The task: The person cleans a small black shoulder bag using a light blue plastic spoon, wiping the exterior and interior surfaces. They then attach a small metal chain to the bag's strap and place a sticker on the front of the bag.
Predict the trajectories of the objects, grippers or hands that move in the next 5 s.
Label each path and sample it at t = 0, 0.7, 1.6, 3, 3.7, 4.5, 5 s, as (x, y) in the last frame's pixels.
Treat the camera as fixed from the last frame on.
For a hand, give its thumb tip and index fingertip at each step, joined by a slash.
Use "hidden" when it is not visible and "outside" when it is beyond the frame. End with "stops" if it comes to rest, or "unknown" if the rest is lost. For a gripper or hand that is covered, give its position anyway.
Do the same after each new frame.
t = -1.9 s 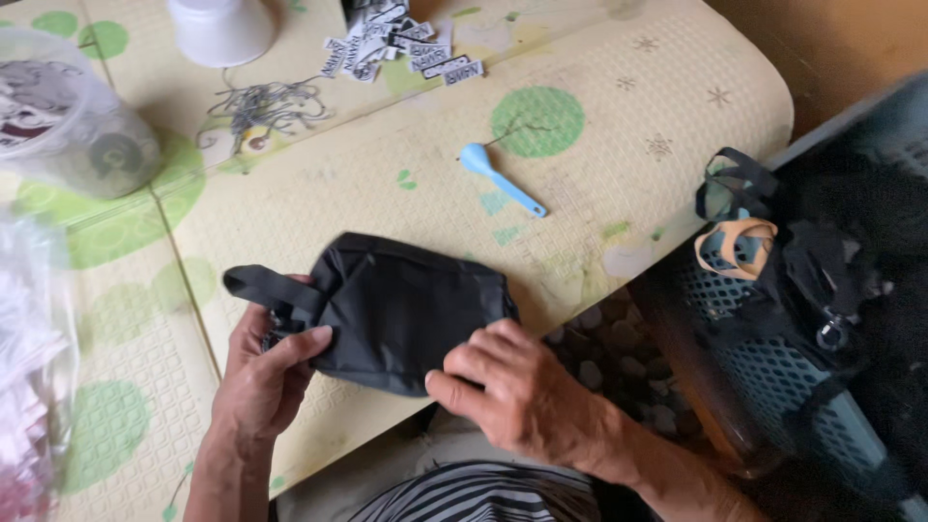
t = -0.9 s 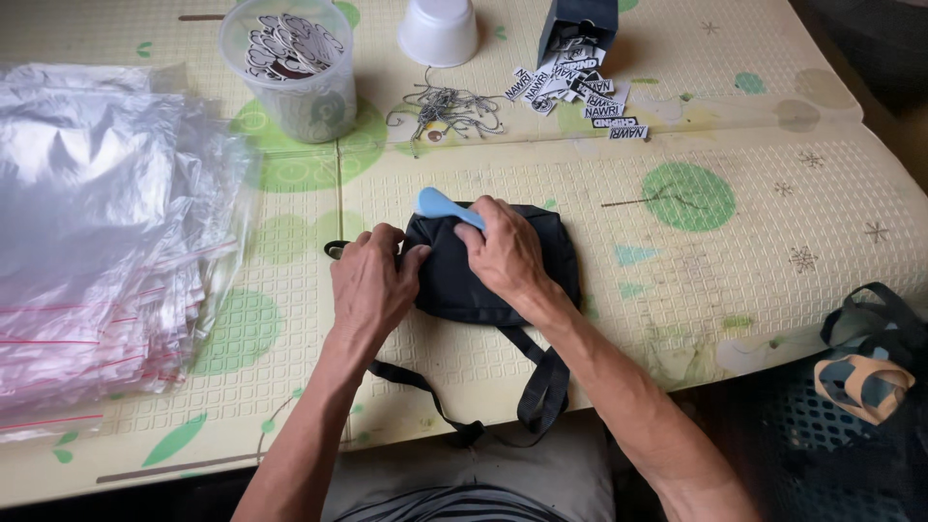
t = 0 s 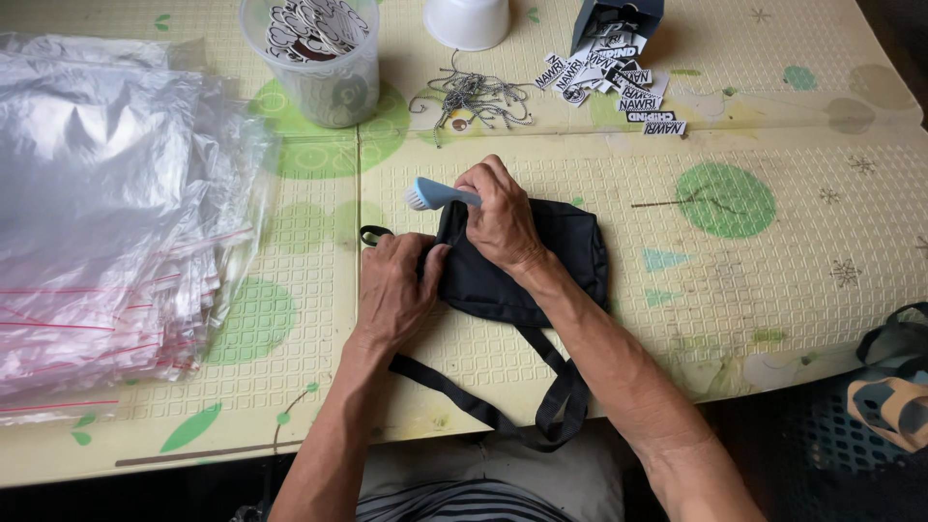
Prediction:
light blue spoon-shaped brush: (441, 194) (433, 187) (468, 206) (591, 212) (633, 217) (578, 227) (522, 342)
left hand: (445, 248)/(434, 248) (426, 248)/(439, 234) (475, 296)/(425, 233) (435, 250)/(450, 238) (469, 260)/(454, 239) (492, 284)/(446, 239) (451, 245)/(447, 242)
right hand: (464, 185)/(462, 191) (434, 199)/(449, 168) (490, 226)/(464, 196) (614, 235)/(594, 210) (652, 225)/(630, 206) (601, 245)/(583, 226) (549, 331)/(521, 330)

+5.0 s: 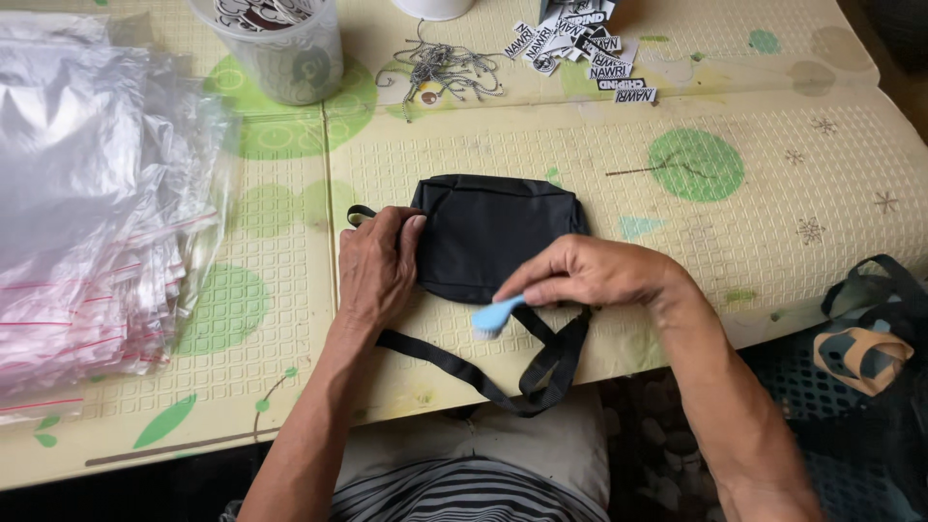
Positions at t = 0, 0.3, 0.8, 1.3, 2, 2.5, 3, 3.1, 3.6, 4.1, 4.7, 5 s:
light blue spoon-shaped brush: (499, 312) (483, 294) (479, 190) (521, 299) (592, 225) (493, 192) (497, 194) (476, 189) (443, 170) (617, 174) (610, 173) (593, 177)
left hand: (423, 219)/(420, 217) (417, 221)/(423, 219) (413, 224)/(423, 217) (416, 227)/(421, 219) (443, 238)/(410, 203) (448, 248)/(411, 238) (441, 253)/(445, 249) (440, 255)/(446, 248) (430, 257)/(444, 212) (454, 253)/(432, 209) (596, 182)/(547, 196) (566, 189)/(545, 206)
right hand: (526, 300)/(499, 301) (513, 288)/(487, 284) (506, 202)/(485, 181) (553, 311)/(530, 300) (608, 258)/(600, 225) (515, 214)/(503, 184) (514, 213)/(502, 182) (503, 215)/(486, 188) (470, 189)/(453, 166) (636, 200)/(622, 172) (630, 195)/(619, 172) (611, 202)/(600, 177)

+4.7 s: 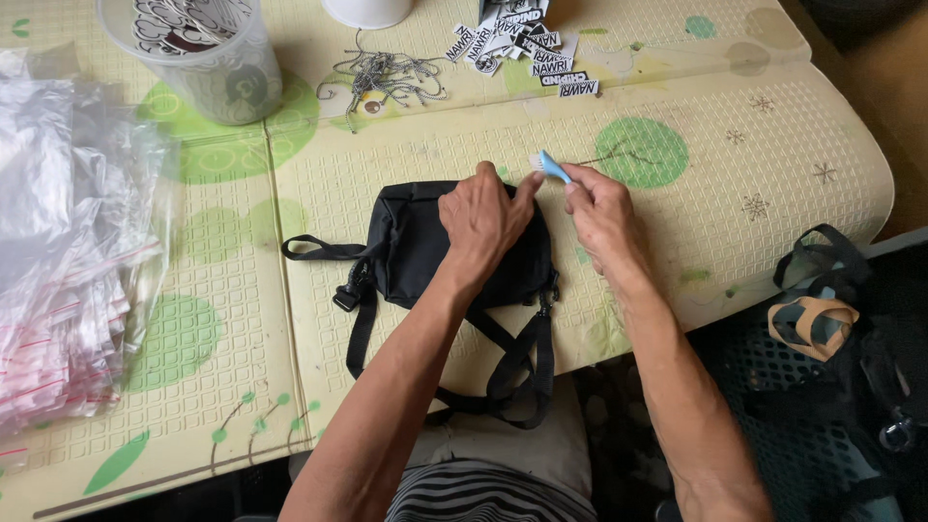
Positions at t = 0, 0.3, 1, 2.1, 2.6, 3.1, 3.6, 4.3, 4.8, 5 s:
small black shoulder bag: (452, 246) (455, 245) (453, 246) (454, 212) (451, 203) (458, 215) stops
light blue spoon-shaped brush: (552, 168) (537, 173) (537, 213) (550, 282) (525, 240) (554, 206) (485, 263) (408, 277) (480, 277) (517, 243)
left hand: (540, 177)/(496, 195) (513, 187)/(496, 205) (503, 188)/(497, 201) (506, 224)/(497, 186) (483, 244)/(476, 244) (486, 208)/(474, 206) (480, 192)/(471, 201) (470, 183)/(463, 197) stops
right hand: (573, 188)/(561, 166) (556, 196)/(544, 172) (559, 226)/(535, 211) (550, 300)/(551, 279) (522, 256)/(538, 262) (550, 228)/(567, 223) (507, 290)/(497, 278) (429, 298)/(421, 284) (505, 300)/(497, 287) (536, 272)/(531, 257)

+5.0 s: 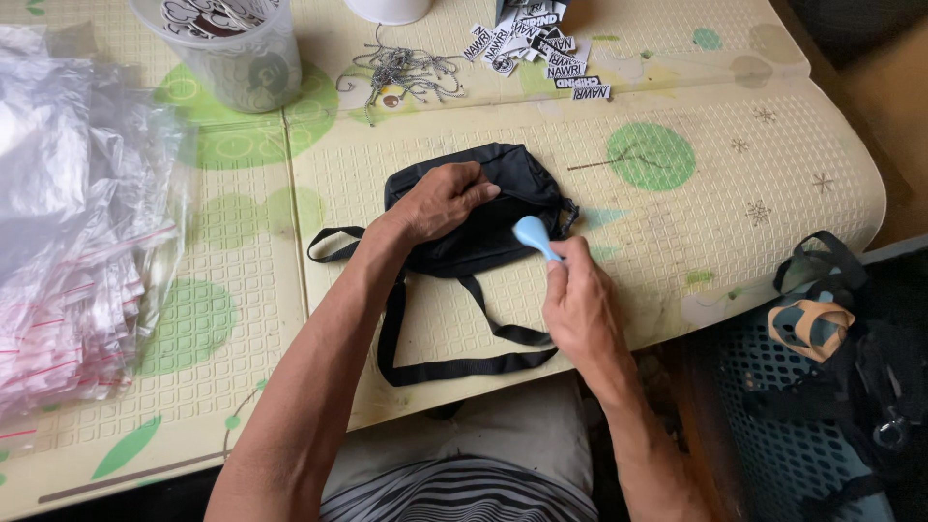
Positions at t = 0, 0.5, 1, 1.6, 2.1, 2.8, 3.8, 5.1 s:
small black shoulder bag: (476, 212) (475, 210) (477, 212) (471, 209) (510, 193) (450, 214) (430, 208) (440, 209)
light blue spoon-shaped brush: (538, 238) (536, 243) (493, 291) (613, 184) (617, 188) (583, 156) (379, 253) (523, 154)
left hand: (491, 183)/(484, 197) (491, 183)/(483, 198) (493, 186)/(482, 202) (587, 239)/(577, 210) (618, 209)/(602, 183) (356, 244)/(358, 237) (357, 257)/(340, 238) (391, 261)/(367, 226)
right hand: (556, 266)/(551, 252) (556, 275)/(544, 261) (524, 313)/(512, 306) (623, 211)/(624, 195) (615, 213)/(612, 221) (561, 178)/(592, 187) (397, 230)/(386, 244) (536, 177)/(527, 160)

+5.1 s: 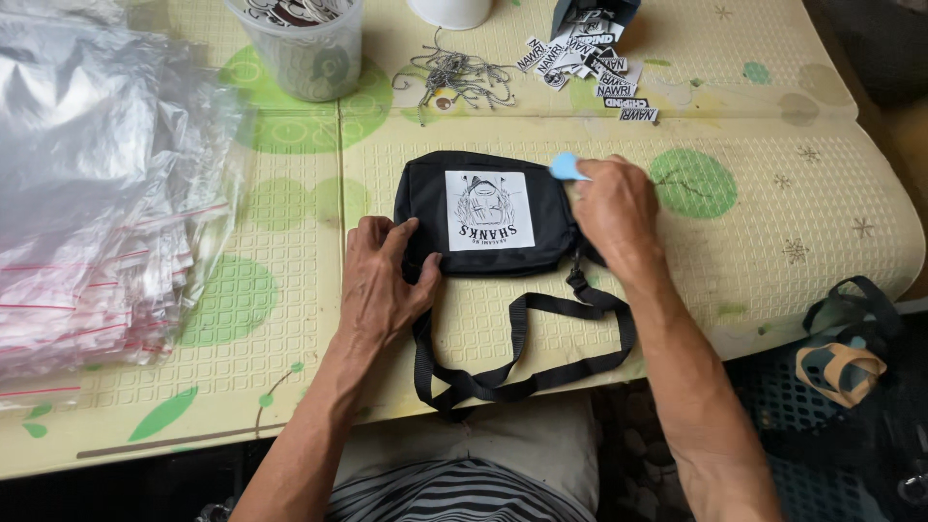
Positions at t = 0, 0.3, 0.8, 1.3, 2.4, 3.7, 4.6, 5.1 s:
light blue spoon-shaped brush: (568, 168) (559, 169) (555, 257) (585, 270) (499, 268) (437, 237) (553, 306) (441, 270)
left hand: (434, 260)/(414, 223) (461, 274)/(413, 223) (464, 275)/(415, 223) (465, 274)/(415, 221) (461, 278)/(414, 221) (461, 288)/(403, 213) (451, 252)/(432, 266) (450, 221)/(435, 229)
right hand: (579, 191)/(572, 174) (586, 179)/(564, 169) (583, 257)/(563, 260) (613, 262)/(590, 265) (520, 259)/(501, 261) (460, 252)/(438, 240) (564, 334)/(565, 305) (458, 308)/(440, 278)

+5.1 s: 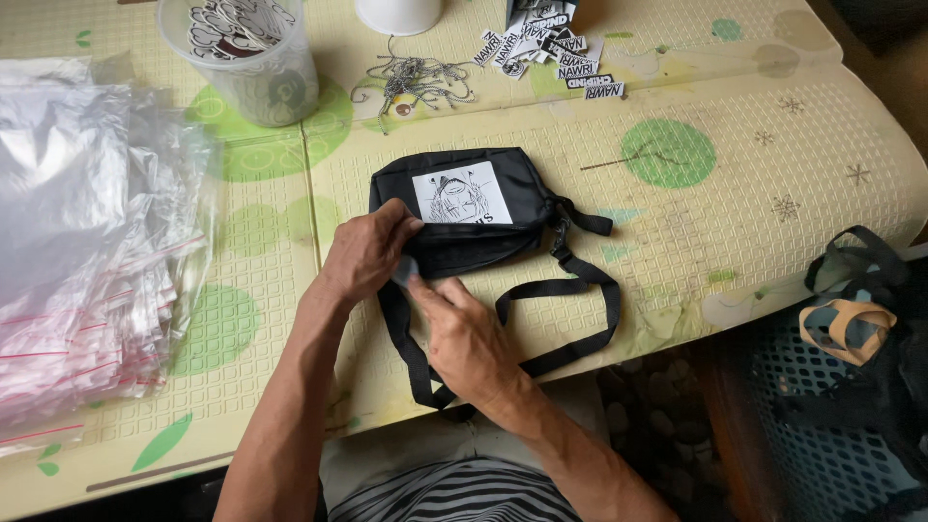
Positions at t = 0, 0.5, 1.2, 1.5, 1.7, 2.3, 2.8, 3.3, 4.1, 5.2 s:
small black shoulder bag: (460, 209) (456, 203) (453, 204) (453, 205) (453, 205) (454, 203) (454, 202) (458, 208) (450, 207) (438, 211)
light blue spoon-shaped brush: (409, 273) (541, 224) (405, 270) (586, 250) (579, 237) (473, 264) (567, 212) (593, 243) (405, 206) (382, 222)
left hand: (418, 223)/(406, 233) (414, 225)/(404, 231) (412, 225)/(404, 232) (414, 229)/(404, 238) (399, 211)/(401, 232) (417, 234)/(411, 219) (413, 238)/(417, 221) (396, 216)/(400, 210) (370, 278)/(360, 244) (366, 301)/(361, 265)
right hand: (430, 308)/(409, 280) (557, 264)/(551, 234) (424, 300)/(408, 272) (597, 288)/(587, 260) (593, 282)/(589, 245) (509, 294)/(486, 272) (581, 244)/(574, 215) (611, 270)/(601, 239) (417, 219)/(408, 192) (413, 243)/(392, 220)

